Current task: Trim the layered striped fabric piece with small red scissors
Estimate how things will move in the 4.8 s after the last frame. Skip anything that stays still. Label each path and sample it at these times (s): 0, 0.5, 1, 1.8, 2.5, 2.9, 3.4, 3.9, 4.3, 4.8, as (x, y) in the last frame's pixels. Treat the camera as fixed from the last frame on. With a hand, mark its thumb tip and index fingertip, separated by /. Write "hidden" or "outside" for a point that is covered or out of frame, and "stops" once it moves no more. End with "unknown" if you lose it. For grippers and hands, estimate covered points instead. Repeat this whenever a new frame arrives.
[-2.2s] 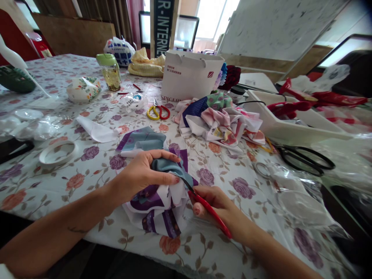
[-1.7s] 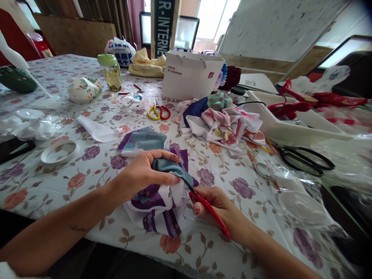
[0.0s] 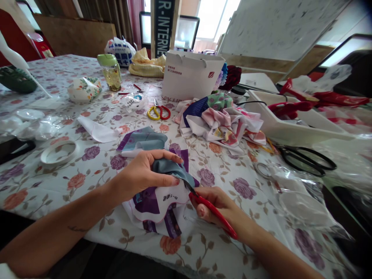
left hand: (183, 181)/(182, 162) (181, 183)/(181, 163) (182, 183)/(180, 162) (181, 179)/(179, 161) (181, 183)/(181, 165) (180, 183)/(181, 165) (181, 181)/(180, 164) (177, 185)/(180, 166) (176, 177)/(182, 168) (180, 183)/(181, 163)
right hand: (195, 206)/(207, 214) (192, 207)/(207, 214) (188, 207)/(206, 213) (191, 203)/(208, 212) (188, 208)/(205, 213) (187, 207)/(205, 213) (188, 206)/(207, 213) (189, 211)/(207, 213) (188, 208)/(208, 210) (186, 208)/(206, 211)

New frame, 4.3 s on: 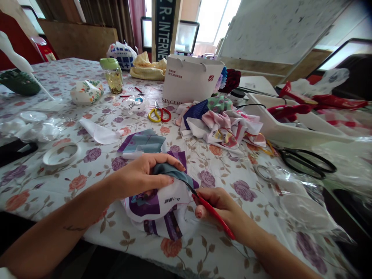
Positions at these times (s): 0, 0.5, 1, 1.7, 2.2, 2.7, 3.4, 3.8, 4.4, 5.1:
left hand: (177, 179)/(183, 170) (181, 185)/(181, 166) (183, 189)/(183, 169) (182, 191)/(183, 170) (183, 185)/(181, 168) (183, 186)/(180, 167) (181, 185)/(181, 168) (179, 178)/(170, 161) (177, 181)/(176, 175) (179, 190)/(185, 179)
right hand: (189, 210)/(208, 213) (187, 210)/(206, 213) (186, 215)/(206, 216) (184, 216)/(205, 216) (188, 206)/(205, 215) (189, 208)/(206, 215) (186, 211)/(205, 215) (189, 205)/(208, 212) (187, 207)/(208, 212) (186, 216)/(208, 215)

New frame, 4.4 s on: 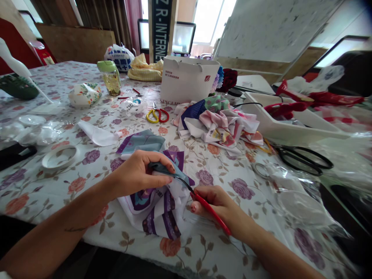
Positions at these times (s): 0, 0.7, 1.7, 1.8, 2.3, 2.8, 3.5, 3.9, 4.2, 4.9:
small red-handled scissors: (205, 204) (204, 210) (210, 197) (208, 200) (202, 205) (202, 203) (206, 198) (204, 202) (204, 203) (202, 205)
left hand: (174, 181)/(173, 175) (177, 190)/(183, 178) (173, 167)/(176, 148) (171, 170)/(178, 151) (176, 171)/(179, 158) (172, 171)/(172, 181) (177, 166)/(178, 164) (181, 175)/(181, 164) (181, 180)/(181, 167) (181, 183)/(183, 169)
right hand: (184, 205)/(206, 210) (183, 215)/(206, 214) (192, 190)/(207, 205) (187, 195)/(205, 207) (182, 204)/(197, 210) (182, 203)/(200, 210) (187, 197)/(204, 207) (185, 202)/(201, 211) (183, 204)/(197, 212) (182, 206)/(198, 213)

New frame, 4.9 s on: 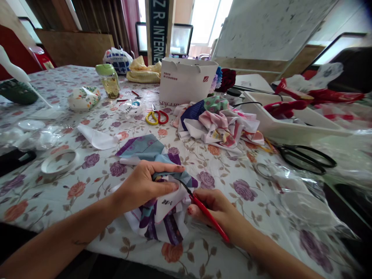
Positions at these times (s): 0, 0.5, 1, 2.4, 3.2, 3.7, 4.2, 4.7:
left hand: (181, 186)/(183, 171) (180, 185)/(183, 170) (180, 185)/(183, 169) (169, 172)/(177, 176) (160, 182)/(179, 177) (178, 181)/(178, 176) (178, 182)/(180, 174) (180, 186)/(182, 176)
right hand: (183, 210)/(199, 217) (182, 207)/(197, 215) (182, 206)/(201, 215) (180, 203)/(205, 211) (179, 204)/(205, 211) (182, 200)/(204, 212) (183, 207)/(204, 214) (181, 211)/(201, 217)

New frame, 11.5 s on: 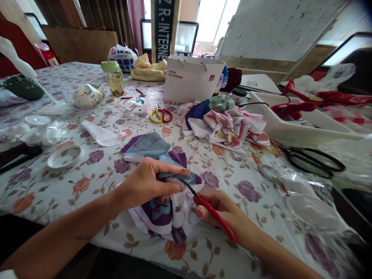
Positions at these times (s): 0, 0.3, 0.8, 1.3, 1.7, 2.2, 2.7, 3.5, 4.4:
left hand: (188, 189)/(190, 173) (188, 191)/(191, 175) (188, 191)/(191, 175) (188, 191)/(192, 175) (188, 189)/(190, 172) (189, 193)/(190, 176) (190, 192)/(191, 175) (187, 183)/(188, 171) (172, 175)/(180, 160)
right hand: (190, 210)/(209, 217) (189, 213)/(208, 218) (188, 211)/(208, 218) (187, 211)/(209, 216) (189, 209)/(207, 217) (188, 212)/(206, 219) (187, 212)/(207, 218) (188, 206)/(210, 215) (193, 202)/(213, 211)

